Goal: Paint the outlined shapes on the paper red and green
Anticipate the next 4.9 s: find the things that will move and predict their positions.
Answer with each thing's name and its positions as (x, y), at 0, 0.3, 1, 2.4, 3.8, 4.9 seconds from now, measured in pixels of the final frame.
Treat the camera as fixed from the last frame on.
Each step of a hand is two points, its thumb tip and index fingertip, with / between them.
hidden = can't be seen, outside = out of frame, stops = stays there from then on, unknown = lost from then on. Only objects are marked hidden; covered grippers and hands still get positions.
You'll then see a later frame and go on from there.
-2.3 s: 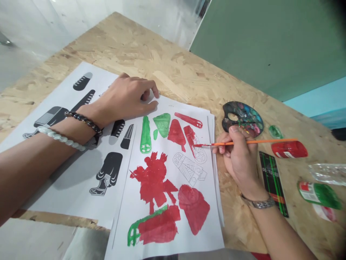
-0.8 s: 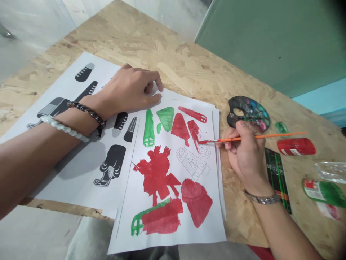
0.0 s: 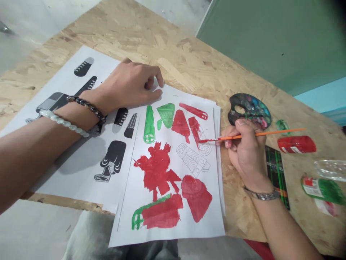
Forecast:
left hand: (157, 91)/(161, 88) (157, 92)/(160, 87) (158, 93)/(160, 88) (160, 93)/(158, 87) (161, 91)/(158, 87) (166, 92)/(158, 87)
right hand: (235, 117)/(233, 139) (233, 119)/(233, 140) (234, 118)/(232, 139) (237, 117)/(234, 137) (228, 129)/(235, 131) (237, 126)/(232, 130)

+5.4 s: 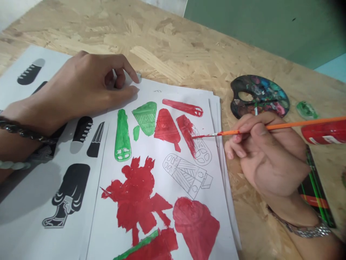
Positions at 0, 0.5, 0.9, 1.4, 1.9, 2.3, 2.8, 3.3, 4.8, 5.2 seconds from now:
orange-handled paintbrush: (270, 127) (266, 128) (265, 130) (266, 130) (277, 130) (302, 127) (299, 128) (293, 129) (293, 130) (296, 129)
left hand: (140, 90)/(133, 85) (136, 94)/(133, 86) (137, 92)/(133, 84) (138, 93)/(134, 85) (136, 91)/(133, 84) (133, 90)/(134, 84) stops
right hand: (250, 124)/(247, 134) (251, 125)/(246, 134) (251, 125)/(249, 137) (250, 125)/(249, 137) (257, 128)/(252, 139) (257, 127)/(250, 140) (259, 127)/(250, 139) (259, 128)/(249, 141) stops

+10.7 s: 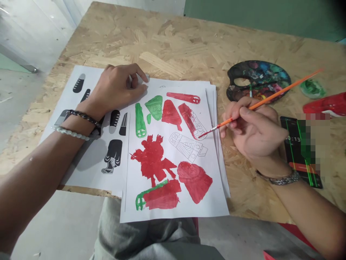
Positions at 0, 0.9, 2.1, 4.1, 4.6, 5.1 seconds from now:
orange-handled paintbrush: (259, 103) (281, 103) (250, 113) (236, 121) (229, 124) (229, 125)
paper with red and green painted shapes: (170, 150) (171, 146) (162, 148) (164, 140) stops
left hand: (142, 86)/(145, 83) (194, 246)/(191, 243) (163, 86)/(166, 90) (171, 116)/(164, 81) (173, 120)/(166, 79) (174, 117)/(166, 78)
right hand: (239, 106)/(236, 120) (244, 103)/(237, 102) (230, 113)/(227, 112) (235, 118)/(232, 129) (231, 119)/(234, 128) (231, 115)/(233, 129)

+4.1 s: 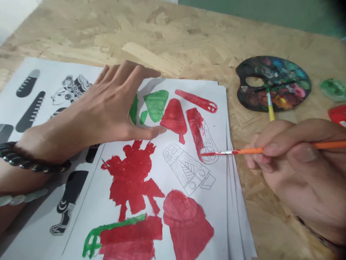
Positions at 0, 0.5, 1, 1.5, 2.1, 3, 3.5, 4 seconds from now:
orange-handled paintbrush: (281, 149) (268, 153) (272, 157) (282, 156) (311, 136) outside (334, 122) (333, 121)
left hand: (166, 130)/(156, 81) (169, 139)/(157, 77) (171, 135)/(157, 77) (167, 135)/(157, 77) (171, 134)/(153, 82) (164, 132)/(155, 78) (165, 131)/(155, 78) (164, 129)/(156, 79)
right hand: (282, 144)/(272, 160) (281, 149)/(277, 159) (288, 143)/(274, 161) (285, 143)/(280, 163) (301, 123)/(293, 139) (283, 121)/(263, 126) (270, 123)/(254, 126) (274, 121)/(256, 130)

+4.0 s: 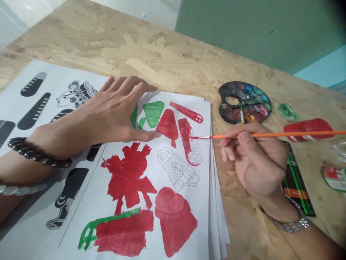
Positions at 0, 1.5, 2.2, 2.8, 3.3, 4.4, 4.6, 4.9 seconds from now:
orange-handled paintbrush: (269, 135) (265, 136) (267, 134) (265, 135) (266, 140) (270, 140) (273, 132) (291, 135)
right hand: (239, 133)/(228, 138) (243, 132)/(234, 141) (242, 132)/(234, 141) (244, 134)/(236, 143) (243, 136)/(237, 146) (253, 135)/(251, 144) (257, 125)/(247, 125) (252, 126)/(238, 125)

